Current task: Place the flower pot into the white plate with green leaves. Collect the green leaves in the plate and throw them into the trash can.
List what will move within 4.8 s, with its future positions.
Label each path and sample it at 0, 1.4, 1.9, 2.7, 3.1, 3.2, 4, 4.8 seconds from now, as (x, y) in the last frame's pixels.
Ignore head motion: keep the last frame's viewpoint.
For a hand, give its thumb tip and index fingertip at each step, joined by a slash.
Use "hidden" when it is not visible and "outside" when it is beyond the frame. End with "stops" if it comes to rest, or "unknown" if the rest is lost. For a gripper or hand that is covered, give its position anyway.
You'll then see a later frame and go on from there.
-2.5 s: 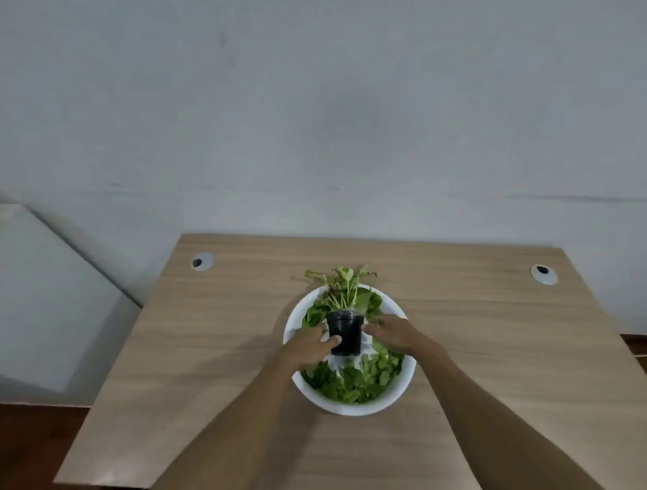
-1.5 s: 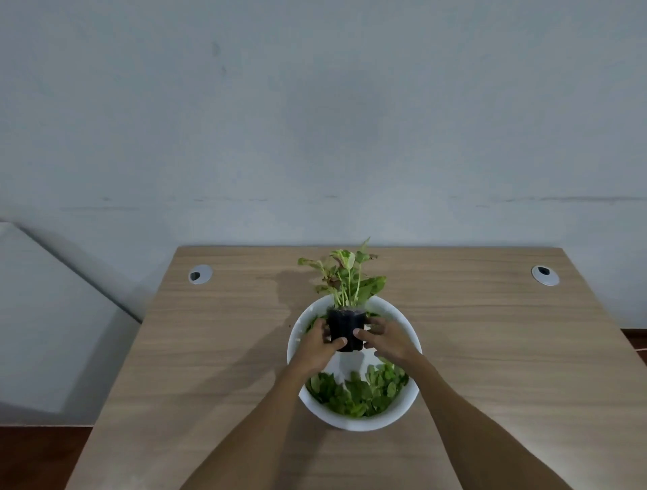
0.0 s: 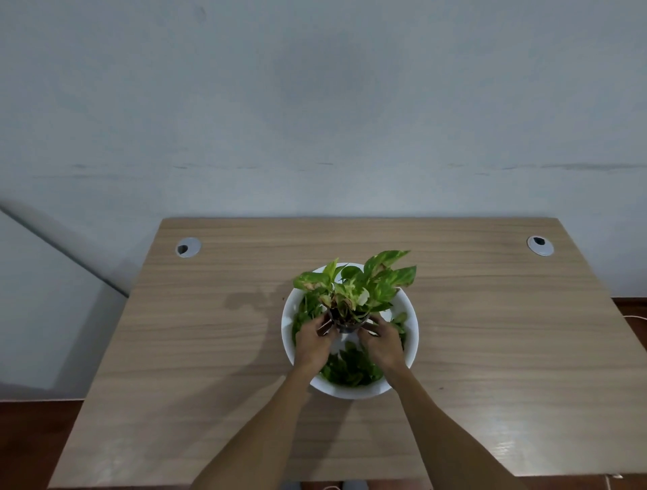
large bunch of loose green leaves: (351, 366) (348, 366) (345, 371) (342, 372) (342, 371) (341, 370) (339, 375) (343, 345)
left hand: (337, 326)/(338, 314) (322, 351)/(320, 325) (325, 374)/(317, 376) (332, 379)/(332, 351) (333, 384)/(343, 356) (331, 383)/(340, 357) (321, 372)/(327, 374) (322, 343)/(322, 346)
right hand: (361, 330)/(358, 315) (375, 341)/(376, 336) (358, 374)/(364, 372) (352, 378)/(346, 361) (343, 388)/(348, 349) (339, 389)/(345, 350) (359, 383)/(347, 380) (372, 353)/(355, 347)

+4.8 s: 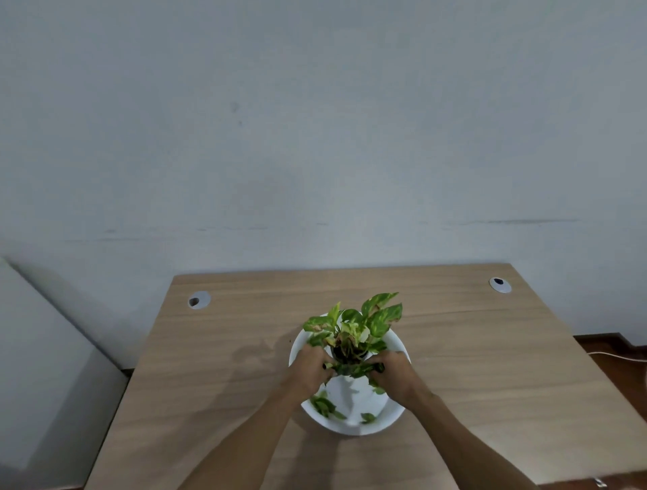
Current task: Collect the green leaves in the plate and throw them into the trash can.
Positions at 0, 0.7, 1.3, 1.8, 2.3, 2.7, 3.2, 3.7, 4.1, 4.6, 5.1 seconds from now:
large bunch of loose green leaves: (352, 369) (353, 348) (312, 317) (196, 333) (67, 390) (43, 451) outside outside outside outside outside
left hand: (333, 369)/(332, 372) (344, 367)/(332, 374) (301, 350)/(294, 359) (146, 381)/(141, 376) outside outside outside outside outside outside outside
right hand: (376, 374)/(362, 370) (388, 369)/(375, 366) (350, 336)/(342, 329) (213, 349)/(199, 344) (19, 416)/outside outside outside (102, 487)/(110, 484) outside outside/(104, 487) (19, 489)/(40, 460)

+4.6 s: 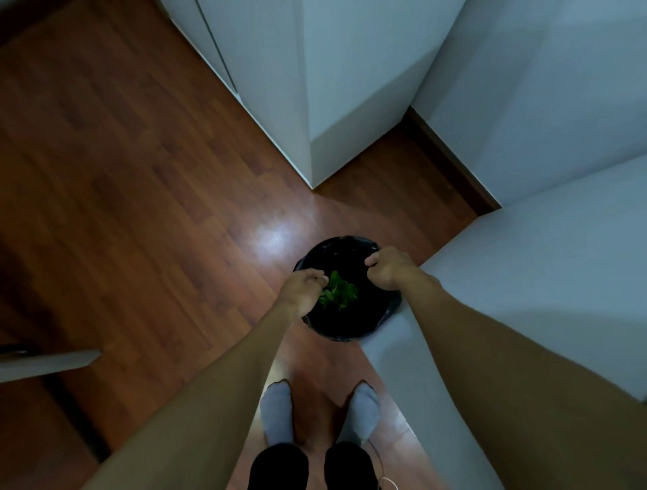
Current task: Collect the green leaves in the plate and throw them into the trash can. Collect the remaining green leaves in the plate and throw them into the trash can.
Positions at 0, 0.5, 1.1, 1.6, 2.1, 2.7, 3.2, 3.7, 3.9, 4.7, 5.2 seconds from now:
left hand: (325, 278)/(324, 275) (310, 279)/(297, 249) unknown
right hand: (371, 267)/(372, 260) (388, 235)/(409, 198) unknown

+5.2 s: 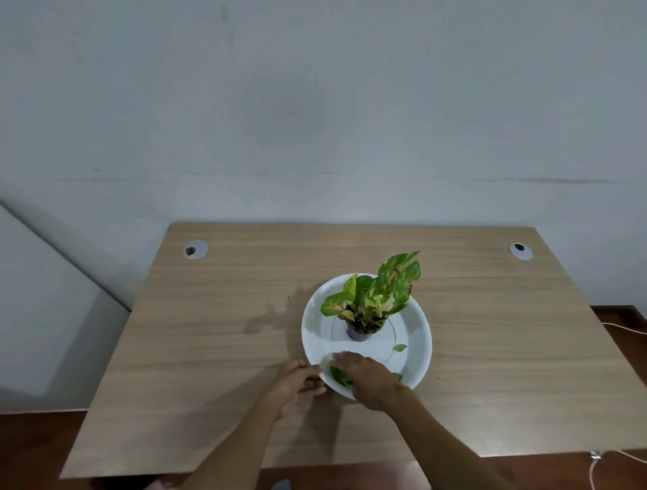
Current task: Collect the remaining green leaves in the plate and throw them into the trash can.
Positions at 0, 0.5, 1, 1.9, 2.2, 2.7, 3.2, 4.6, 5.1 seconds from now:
round white plate: (366, 337) (365, 334) (366, 335) (365, 335) (366, 335) (366, 335) (360, 337) (356, 327) (353, 329)
small bunch of loose green leaves: (342, 376) (375, 379) (375, 380) (372, 378) (389, 367) stops
left hand: (324, 368)/(318, 369) (320, 358)/(312, 362) (327, 366)/(317, 366) (316, 355)/(309, 346) (350, 365)/(341, 343) (322, 361)/(306, 331) (317, 355)/(301, 340) (307, 344)/(303, 348) (312, 354)/(310, 353)
right hand: (352, 380)/(334, 357) (399, 378)/(369, 364) (391, 384)/(383, 370) (366, 382)/(357, 360) (378, 365)/(376, 354) (409, 336)/(395, 316) (393, 339)/(387, 305) (395, 352)/(389, 332) (380, 326)/(380, 300)

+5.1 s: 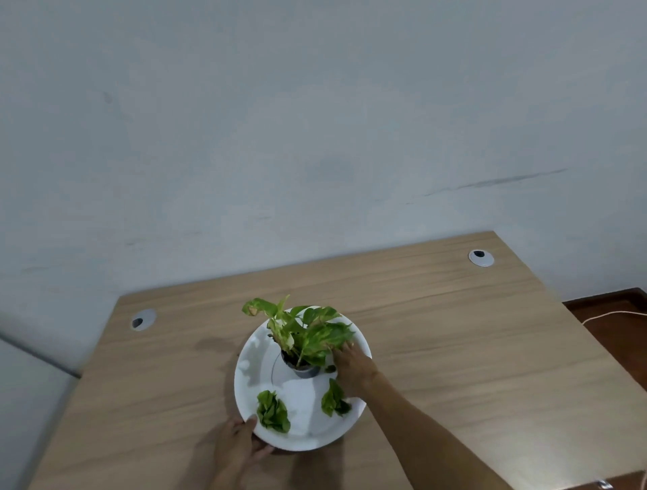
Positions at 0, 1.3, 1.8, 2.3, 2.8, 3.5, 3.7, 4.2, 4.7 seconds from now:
round white plate: (302, 379) (295, 367) (297, 368) (299, 371) (301, 382) (306, 386) stops
small bunch of loose green leaves: (272, 411) (272, 411) (272, 411) (272, 411) (272, 411) (262, 431) (283, 429) (288, 428) (294, 428)
left hand: (258, 417)/(260, 415) (249, 406)/(250, 412) (250, 412)/(251, 416) (231, 392)/(236, 394) (235, 413)/(241, 422) (233, 422)/(240, 427) (249, 398)/(242, 379) (279, 438)/(281, 401) (282, 440)/(282, 389)
right hand: (333, 369)/(332, 339) (348, 387)/(337, 372) (308, 432)/(320, 420) (304, 405)/(315, 374) (303, 416)/(304, 415) (308, 432)/(297, 423) (313, 426)/(311, 405) (298, 441)/(293, 422) (299, 444)/(312, 398)

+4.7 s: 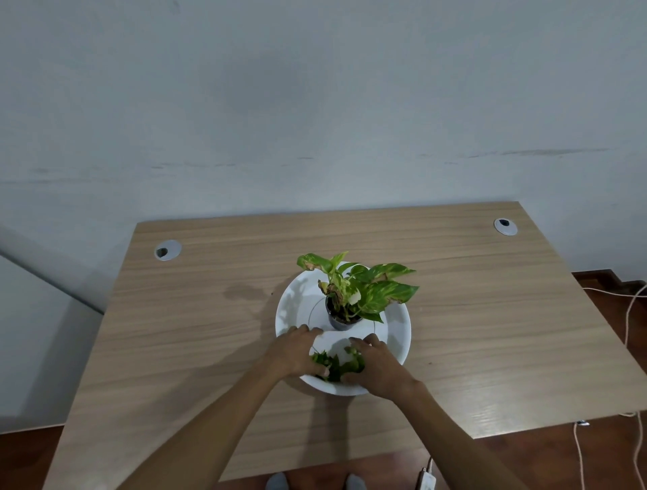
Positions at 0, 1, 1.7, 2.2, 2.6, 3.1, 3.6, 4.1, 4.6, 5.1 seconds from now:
small bunch of loose green leaves: (338, 364) (329, 358) (327, 346) (291, 361) (186, 372) outside outside (82, 475) (89, 475) (72, 483)
left hand: (328, 373)/(322, 329) (308, 352)/(319, 351) (309, 345)/(312, 338) (268, 369)/(269, 370) (163, 382)/(162, 373) outside outside (72, 482)/(75, 478) (84, 482)/(82, 467) (57, 487)/(63, 474)
right hand: (343, 378)/(350, 340) (351, 359)/(342, 363) (350, 350)/(342, 353) (316, 355)/(308, 353) (219, 353)/(211, 355) outside (11, 476)/(4, 477) (99, 459)/(98, 456) (109, 461)/(104, 445) (75, 481)/(76, 451)

